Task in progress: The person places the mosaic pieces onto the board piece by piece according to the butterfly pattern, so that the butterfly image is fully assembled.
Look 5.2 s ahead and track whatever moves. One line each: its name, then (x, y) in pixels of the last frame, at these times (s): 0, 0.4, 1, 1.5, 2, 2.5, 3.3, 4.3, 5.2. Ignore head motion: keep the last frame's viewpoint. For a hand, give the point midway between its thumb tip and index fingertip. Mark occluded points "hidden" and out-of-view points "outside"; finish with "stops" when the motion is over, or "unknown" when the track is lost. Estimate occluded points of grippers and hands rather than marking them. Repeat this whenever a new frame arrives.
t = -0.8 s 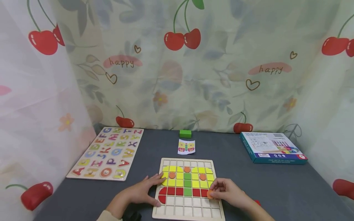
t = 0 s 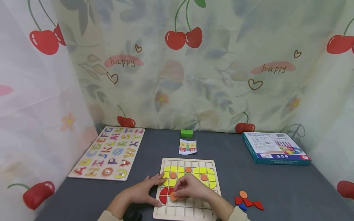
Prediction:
red quarter-circle mosaic piece: (248, 203) (248, 203) (248, 203) (248, 203) (248, 203) (248, 203) (249, 204) (236, 190) (194, 190)
right hand: (174, 190) (171, 193) (184, 191) (210, 187) (239, 191) (249, 198) (248, 198) (229, 186) (192, 185)

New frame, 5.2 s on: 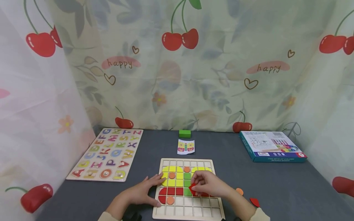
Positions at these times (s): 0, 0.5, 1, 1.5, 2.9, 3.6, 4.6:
red quarter-circle mosaic piece: (193, 188) (179, 199) stops
blue semicircle mosaic piece: (241, 205) (241, 205) (241, 205) hidden (239, 203) (219, 193) (190, 194)
right hand: (190, 184) (181, 193) (181, 196) (193, 196) (236, 200) (214, 191) (190, 192)

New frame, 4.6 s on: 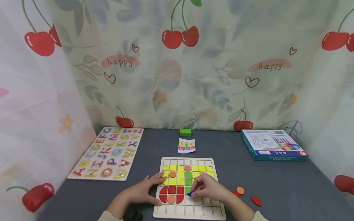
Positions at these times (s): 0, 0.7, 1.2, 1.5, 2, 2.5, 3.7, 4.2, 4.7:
red quarter-circle mosaic piece: (236, 193) (236, 193) (236, 193) (236, 193) (236, 193) (235, 195) (218, 192) (200, 192) (198, 198)
right hand: (191, 191) (189, 196) (191, 194) (199, 189) (221, 184) (229, 190) (211, 187) (199, 186) (196, 191)

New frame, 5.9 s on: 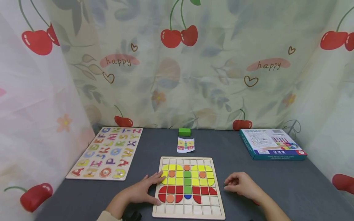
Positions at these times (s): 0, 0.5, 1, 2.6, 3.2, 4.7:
orange round mosaic piece: hidden (240, 191) (237, 193) (206, 199) stops
red quarter-circle mosaic piece: (255, 201) (255, 201) (255, 201) (255, 201) hidden (238, 194)
right hand: (222, 183) (235, 188) (233, 189) (206, 194) (232, 190) (233, 189)

